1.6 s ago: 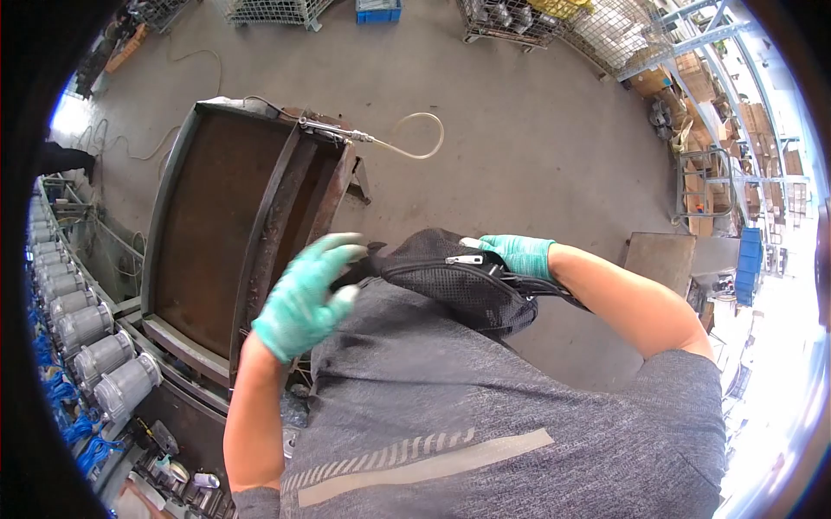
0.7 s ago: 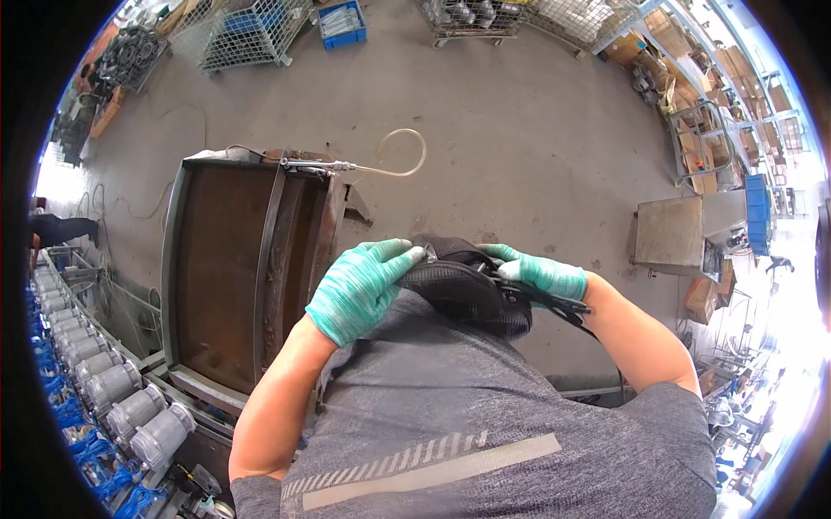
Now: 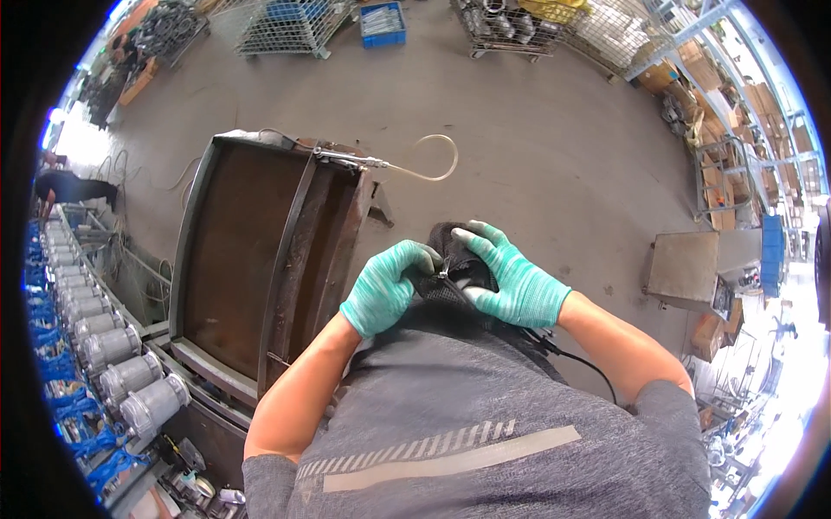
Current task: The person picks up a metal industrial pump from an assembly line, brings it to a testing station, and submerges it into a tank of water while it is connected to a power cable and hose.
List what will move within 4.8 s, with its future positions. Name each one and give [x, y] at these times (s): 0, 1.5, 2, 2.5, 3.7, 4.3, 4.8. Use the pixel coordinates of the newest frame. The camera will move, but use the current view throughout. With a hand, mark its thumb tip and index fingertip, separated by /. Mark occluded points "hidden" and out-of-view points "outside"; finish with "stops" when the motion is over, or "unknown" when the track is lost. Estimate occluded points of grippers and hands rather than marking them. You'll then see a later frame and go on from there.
black zippered pouch with strap: [457, 272] [448, 250] [459, 248] [553, 270] [366, 319] [331, 373] [339, 423]
left hand: [413, 286]/[429, 272] [408, 257]/[399, 249] [429, 244]/[433, 229] [442, 445]/[451, 441] [388, 476]/[400, 449] [342, 445]/[363, 435] [332, 436]/[332, 414]
right hand: [468, 294]/[461, 234] [487, 264]/[455, 214] [462, 253]/[430, 230] [558, 278]/[546, 281] [392, 260]/[409, 263] [321, 369]/[335, 366] [314, 418]/[328, 411]

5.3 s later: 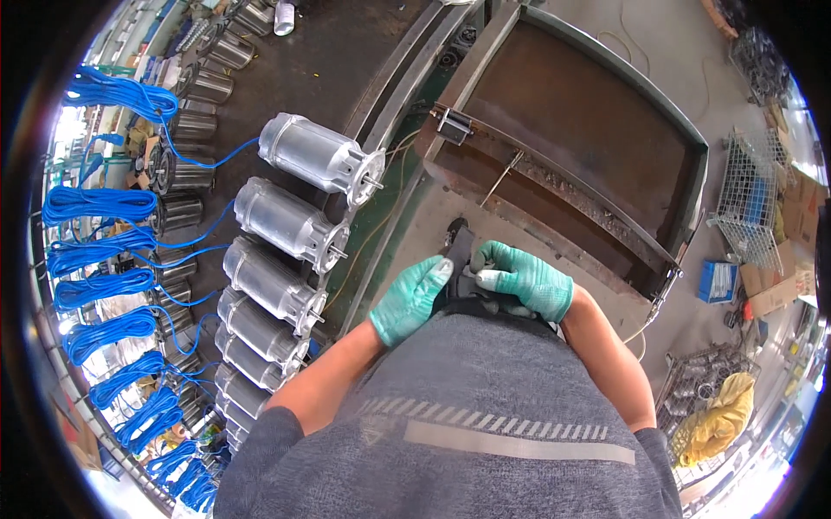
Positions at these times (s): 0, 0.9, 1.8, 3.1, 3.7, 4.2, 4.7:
metal water tank: [571, 149] [571, 149] [571, 149] [571, 149] [571, 149] [577, 133] [577, 124]
black zippered pouch with strap: [470, 285] [458, 281] [453, 291] [453, 287] [442, 284] hidden hidden
left hand: [451, 265]/[459, 273] [439, 285]/[444, 274] [449, 302]/[445, 272] [444, 316]/[423, 307] [407, 307]/[415, 254] [506, 128]/[501, 112] [558, 116]/[551, 118]
right hand: [480, 276]/[477, 272] [474, 271]/[475, 266] [467, 296]/[469, 271] [459, 262]/[462, 263] [463, 254]/[472, 247] [620, 208]/[623, 208] [644, 181]/[643, 196]

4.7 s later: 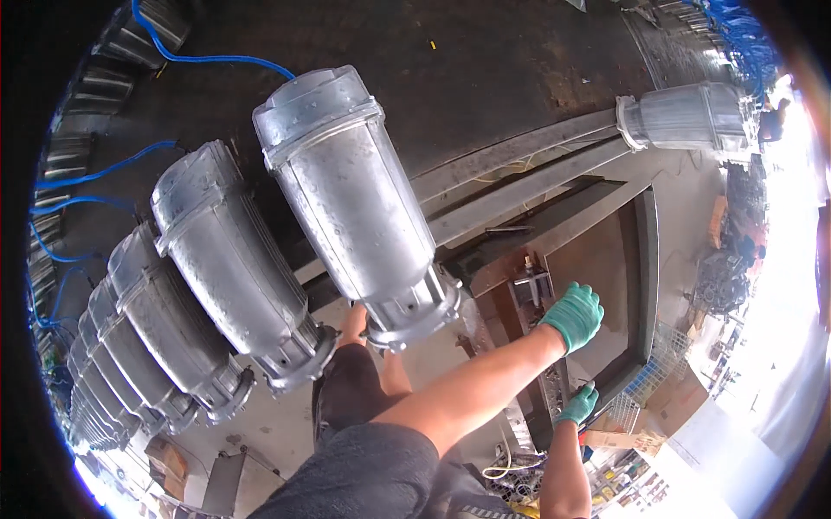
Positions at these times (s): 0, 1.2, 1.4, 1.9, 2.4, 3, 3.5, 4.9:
metal water tank: [578, 292] [566, 319] stops
left hand: [595, 323]/[587, 315] [573, 396]/[579, 389] [546, 482]/[549, 477] [498, 510]/[498, 508] [504, 506]/[507, 502] [551, 457]/[549, 450] [560, 438]/[556, 433] [608, 258]/[592, 259]
right hand: [594, 380]/[583, 385] outside outside outside outside [474, 504]/[474, 503] [590, 423]/[588, 423] [640, 218]/[636, 212]

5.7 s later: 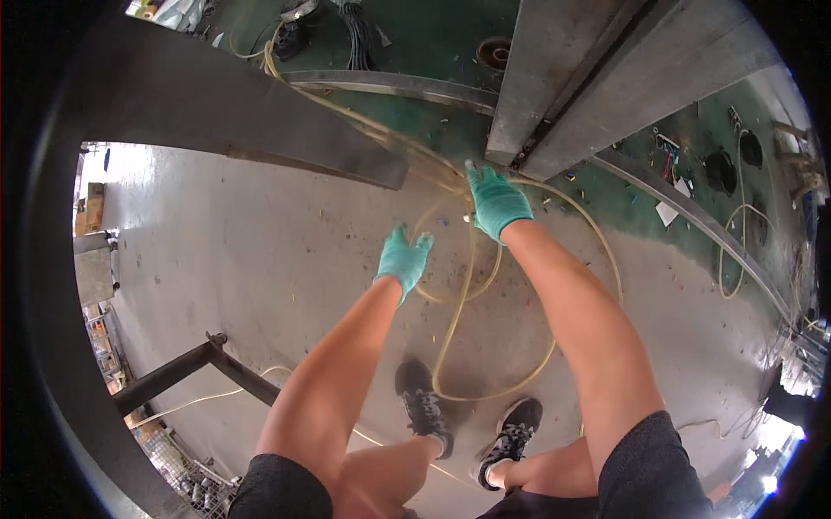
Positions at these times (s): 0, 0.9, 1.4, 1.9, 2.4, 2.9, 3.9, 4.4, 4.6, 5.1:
long yellow air hose: [470, 214] [681, 254] [773, 151] [711, 187] [638, 154] [648, 175] [619, 165] stops
left hand: [437, 241]/[405, 225] [603, 251]/[599, 229] [733, 112]/[692, 57] [628, 193]/[621, 180] [593, 146]/[595, 146] [596, 141]/[599, 139] [649, 214]/[643, 170] [590, 294]/[589, 288] [579, 410]/[574, 400] outside
right hand: [476, 217]/[475, 166] [656, 323]/[657, 273] unknown

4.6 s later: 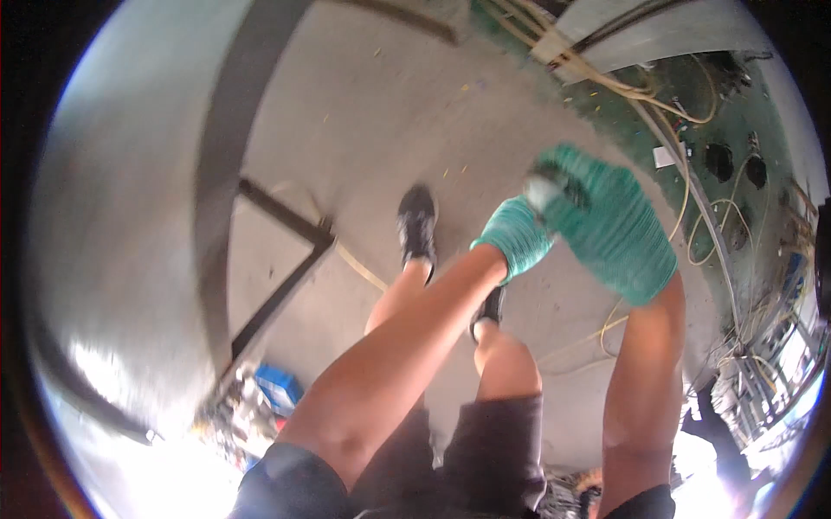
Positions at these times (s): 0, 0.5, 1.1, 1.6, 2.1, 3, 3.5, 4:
metal water tank: [130, 221] [130, 221] [91, 153] [95, 147] [115, 193] [137, 231] [244, 361] [331, 436]
left hand: [562, 224]/[558, 221] [346, 490]/[348, 470] [190, 398]/[201, 381] [190, 390]/[203, 372] [186, 402]/[201, 386] [256, 449]/[268, 429] [356, 488]/[376, 465] [397, 507]/[413, 487]
right hand: [529, 190]/[536, 181] [486, 436]/[498, 410] [124, 30]/[192, 20] [123, 53]/[173, 54] [135, 48]/[235, 65] [481, 227]/[518, 182] [669, 431]/[670, 381] [678, 454]/[675, 421]

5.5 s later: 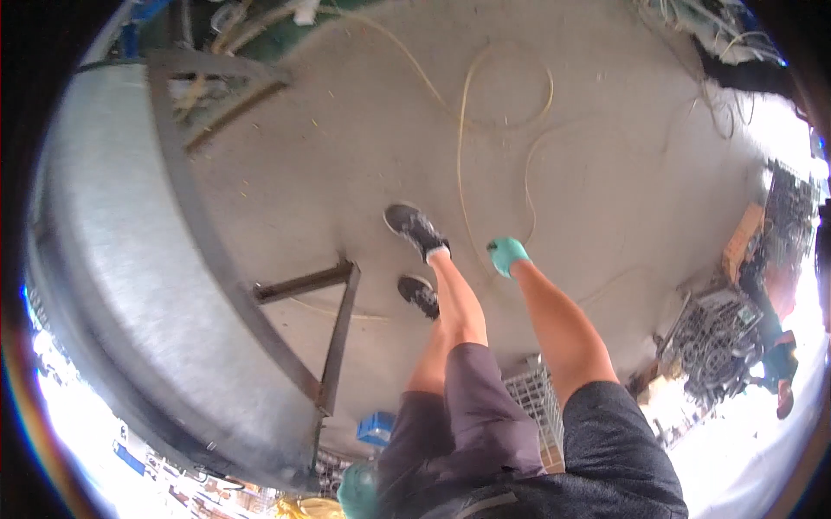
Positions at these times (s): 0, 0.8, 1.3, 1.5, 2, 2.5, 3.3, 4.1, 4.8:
long yellow air hose: [465, 117] [457, 156] [701, 367] [631, 444] [492, 504] outside [185, 404] [118, 398] [139, 450]
left hand: [366, 474]/[362, 463] [306, 465]/[308, 464] [313, 491]/[315, 481] [456, 495]/[455, 475] unknown
right hand: [490, 251]/[489, 248] [448, 224]/[457, 220] [649, 453]/[653, 442] [593, 489]/[598, 480] [547, 475]/[545, 470] [501, 463]/[500, 457] outside outside/[320, 510] [233, 510]/[222, 497]

